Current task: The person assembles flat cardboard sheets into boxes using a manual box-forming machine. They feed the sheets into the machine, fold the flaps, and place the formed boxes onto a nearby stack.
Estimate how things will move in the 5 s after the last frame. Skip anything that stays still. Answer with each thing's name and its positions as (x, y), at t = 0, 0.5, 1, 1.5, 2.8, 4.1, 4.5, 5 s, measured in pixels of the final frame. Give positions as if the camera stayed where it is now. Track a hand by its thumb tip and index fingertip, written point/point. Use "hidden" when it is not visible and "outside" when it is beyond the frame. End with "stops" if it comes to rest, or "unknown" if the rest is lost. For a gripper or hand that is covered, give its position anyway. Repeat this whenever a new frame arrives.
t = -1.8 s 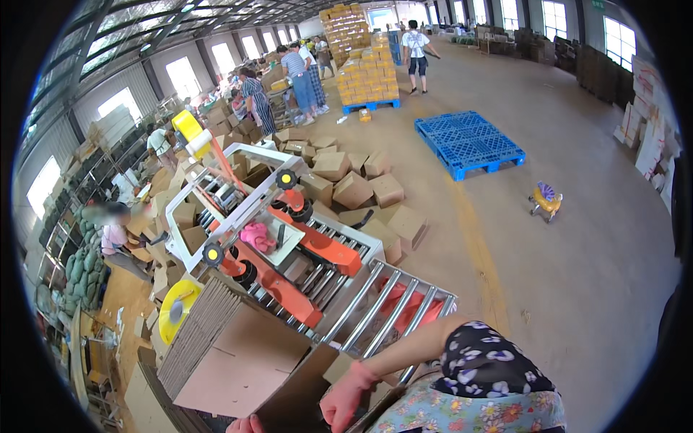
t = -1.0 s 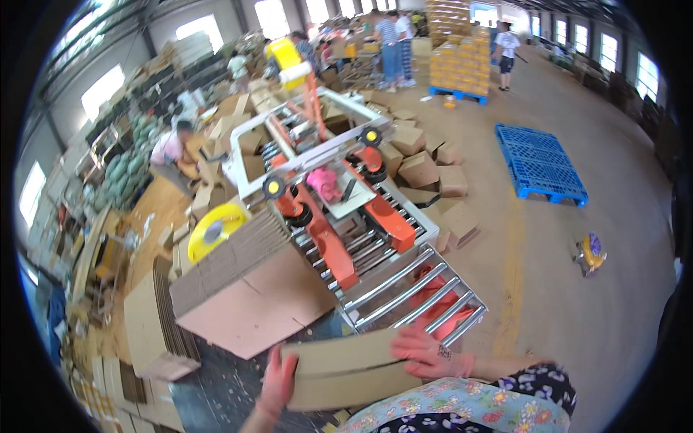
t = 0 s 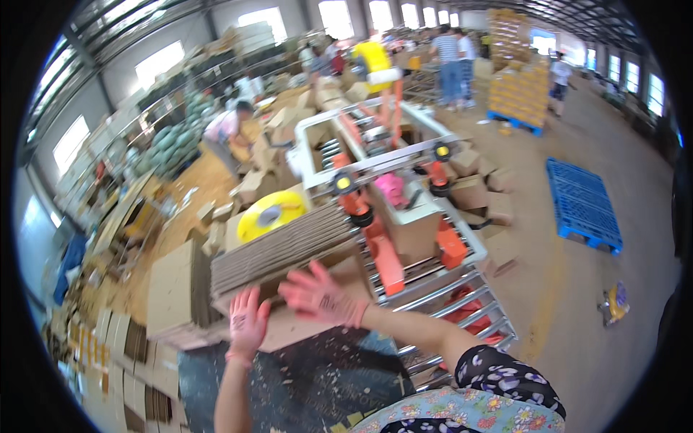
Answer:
brown cardboard box: (292, 306) (364, 349) (385, 375) (382, 385) (478, 311) hidden hidden hidden
brown cardboard box: hidden (300, 291) (300, 291) (300, 291) (300, 291) (368, 369) (380, 384) (463, 282)
left hand: (270, 304)/(261, 290) (307, 372)/(314, 340) (322, 352)/(311, 363) (325, 359)/(313, 372) (453, 269)/(445, 255) (347, 390)/(342, 385) (334, 377)/(321, 354) (458, 242)/(456, 232)
right hand: (304, 303)/(297, 291) (363, 363)/(368, 356) (406, 398)/(421, 400) (372, 370)/(352, 351) (507, 345)/(512, 331) (370, 407)/(378, 404) (419, 362)/(414, 341) (490, 310)/(495, 297)

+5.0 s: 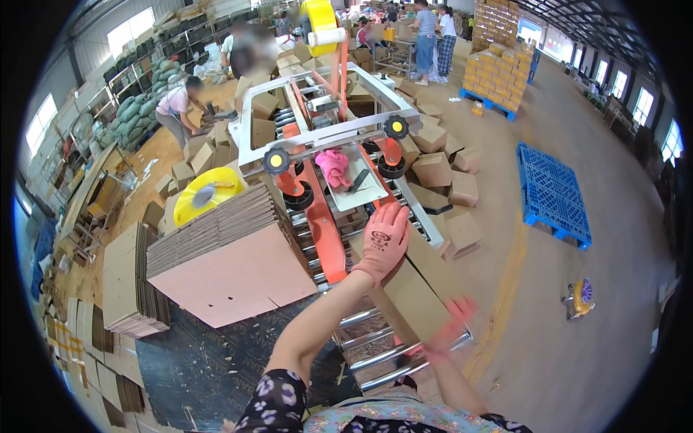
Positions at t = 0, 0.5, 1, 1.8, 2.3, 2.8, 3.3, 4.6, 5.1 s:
brown cardboard box: (412, 281) (364, 221) hidden hidden hidden hidden hidden hidden hidden
brown cardboard box: (236, 276) (226, 278) (281, 369) (353, 354) (376, 237) (352, 206) hidden hidden hidden
brown cardboard box: hidden hidden (234, 271) (234, 271) (234, 271) (233, 286) (298, 378) (342, 219) (342, 219)
brown cardboard box: hidden hidden hidden hidden hidden hidden (229, 268) (229, 268) (227, 305)
left hand: (409, 234)/(408, 222) (221, 285)/(209, 271) (221, 345)/(211, 344) (315, 319)/(310, 299) (356, 281)/(357, 269) (195, 289)/(190, 275) (286, 398)/(282, 391) (292, 286)/(289, 279) (188, 289)/(173, 277)
right hand: (441, 315)/(447, 300) (229, 266)/(220, 239) (334, 405)/(345, 392) (411, 374)/(409, 359) (388, 263)/(396, 249) (229, 306)/(229, 296) (307, 413)/(320, 407) (281, 249)/(281, 223) (260, 342)/(263, 334)

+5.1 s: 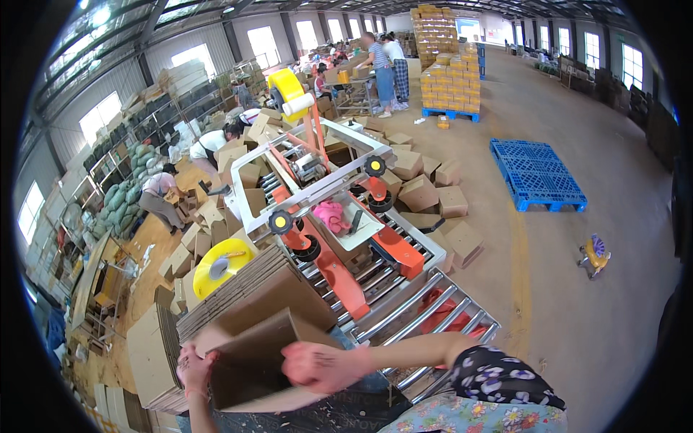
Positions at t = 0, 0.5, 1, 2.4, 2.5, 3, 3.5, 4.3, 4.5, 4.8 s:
brown cardboard box: (265, 363) (347, 402) (390, 367) hidden hidden hidden hidden hidden hidden hidden
brown cardboard box: hidden (262, 326) (262, 326) (258, 322) (254, 332) (273, 340) (287, 383) (344, 410) (360, 409) (434, 322)
left hand: (222, 359)/(204, 352) outside/(334, 425) (350, 348)/(339, 332) (272, 362)/(263, 350) (244, 358)/(229, 344) (235, 360)/(229, 347) (219, 373)/(204, 369) (334, 424)/(314, 405) (318, 409)/(298, 392) (405, 286)/(393, 275)
right hand: (307, 386)/(307, 378) (363, 429)/(349, 420) (445, 372)/(440, 358) (246, 318)/(234, 292) (255, 327)/(236, 302) (273, 367)/(266, 360) (325, 397)/(326, 388) (350, 379)/(339, 361) (412, 405)/(401, 391) (485, 336)/(477, 326)

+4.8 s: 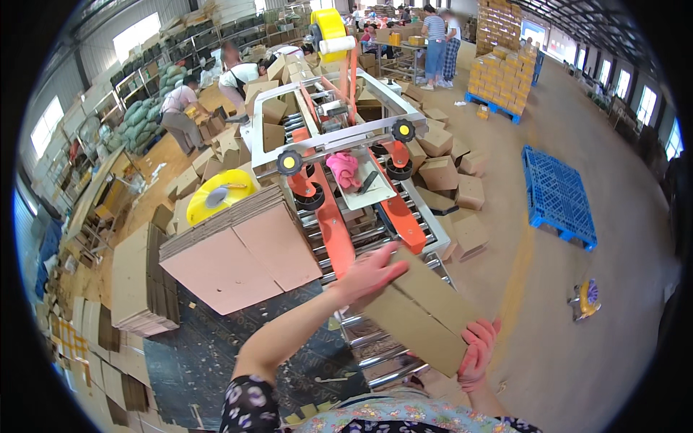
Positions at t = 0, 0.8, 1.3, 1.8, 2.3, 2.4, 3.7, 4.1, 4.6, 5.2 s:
brown cardboard box: (417, 312) (357, 215) hidden hidden hidden hidden hidden hidden hidden hidden
brown cardboard box: (244, 261) (221, 269) (311, 357) (303, 401) (308, 398) (308, 401) (333, 218) (333, 218) hidden hidden
brown cardboard box: hidden hidden (233, 275) (233, 275) (233, 275) (233, 275) (231, 260) (231, 285) (313, 361) (392, 325)
left hand: (398, 266)/(391, 250) (226, 266)/(211, 247) (221, 337)/(219, 320) (200, 363)/(186, 358) (293, 385)/(274, 346) (284, 415)/(283, 376) (281, 284)/(277, 273) (204, 272)/(194, 257) (275, 404)/(275, 390) (366, 283)/(357, 256)
right hand: (461, 345)/(457, 331) (245, 267)/(234, 237) (301, 387)/(293, 377) (327, 430)/(340, 405) (305, 413)/(315, 400) (298, 410)/(290, 395) (250, 253)/(244, 226) (250, 309)/(251, 301) (292, 398)/(290, 389) (445, 355)/(447, 340)

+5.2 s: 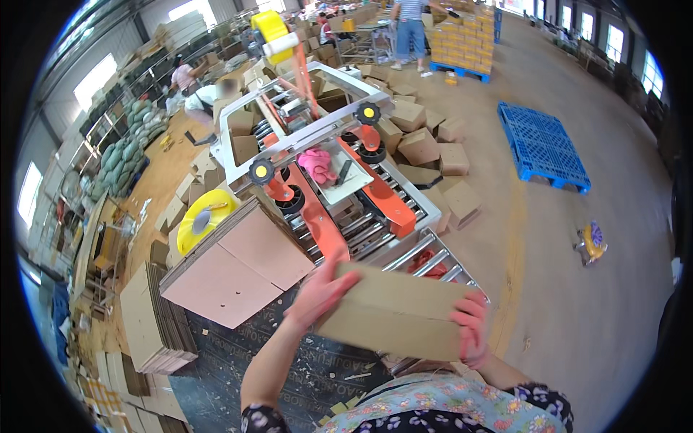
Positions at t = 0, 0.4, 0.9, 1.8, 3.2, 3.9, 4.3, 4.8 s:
brown cardboard box: (392, 314) (366, 225) (313, 210) hidden hidden hidden hidden hidden
brown cardboard box: (240, 268) (240, 268) (240, 268) (240, 268) (235, 287) (217, 284) (261, 340) (331, 373)
left hand: (356, 276)/(343, 250) (366, 286)/(358, 266) (322, 404)/(302, 401) (429, 426)/(428, 421) (406, 421)/(403, 421) (244, 337)/(224, 320) (213, 337)/(199, 328) (311, 393)/(305, 395)
right hand: (455, 331)/(454, 316) (384, 239)/(388, 221) (228, 255)/(212, 228) (231, 234)/(205, 215) (241, 272)/(214, 252) (253, 337)/(255, 324) (305, 375)/(311, 366) (340, 428)/(352, 417)

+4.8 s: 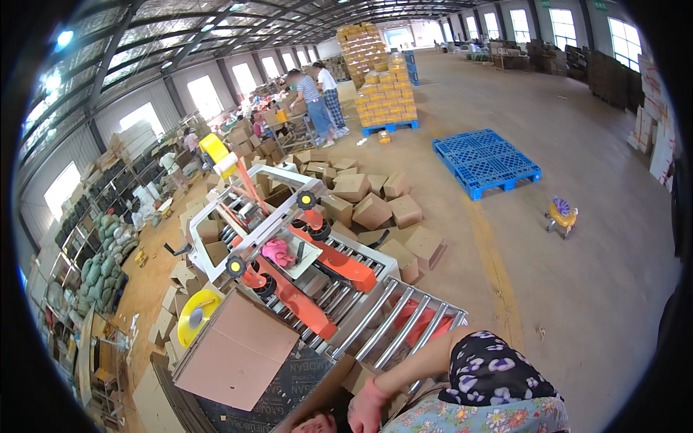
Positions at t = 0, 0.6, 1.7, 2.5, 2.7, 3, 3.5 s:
brown cardboard box: (341, 403) (350, 407) (310, 271) hidden hidden hidden hidden
brown cardboard box: (236, 352) (236, 352) (234, 357) (323, 391) (322, 407) (344, 372) (325, 283)
left hand: (325, 418)/(321, 423) (309, 408)/(283, 400) (231, 378)/(210, 366) outside/(310, 422) outside/(285, 416) (311, 370)/(301, 357) (333, 312)/(324, 301)
right hand: outside (396, 390)/(380, 381) (244, 358)/(224, 341) (331, 432)/(323, 430) (325, 391)/(306, 377) (411, 374)/(398, 361) (351, 302)/(354, 285)

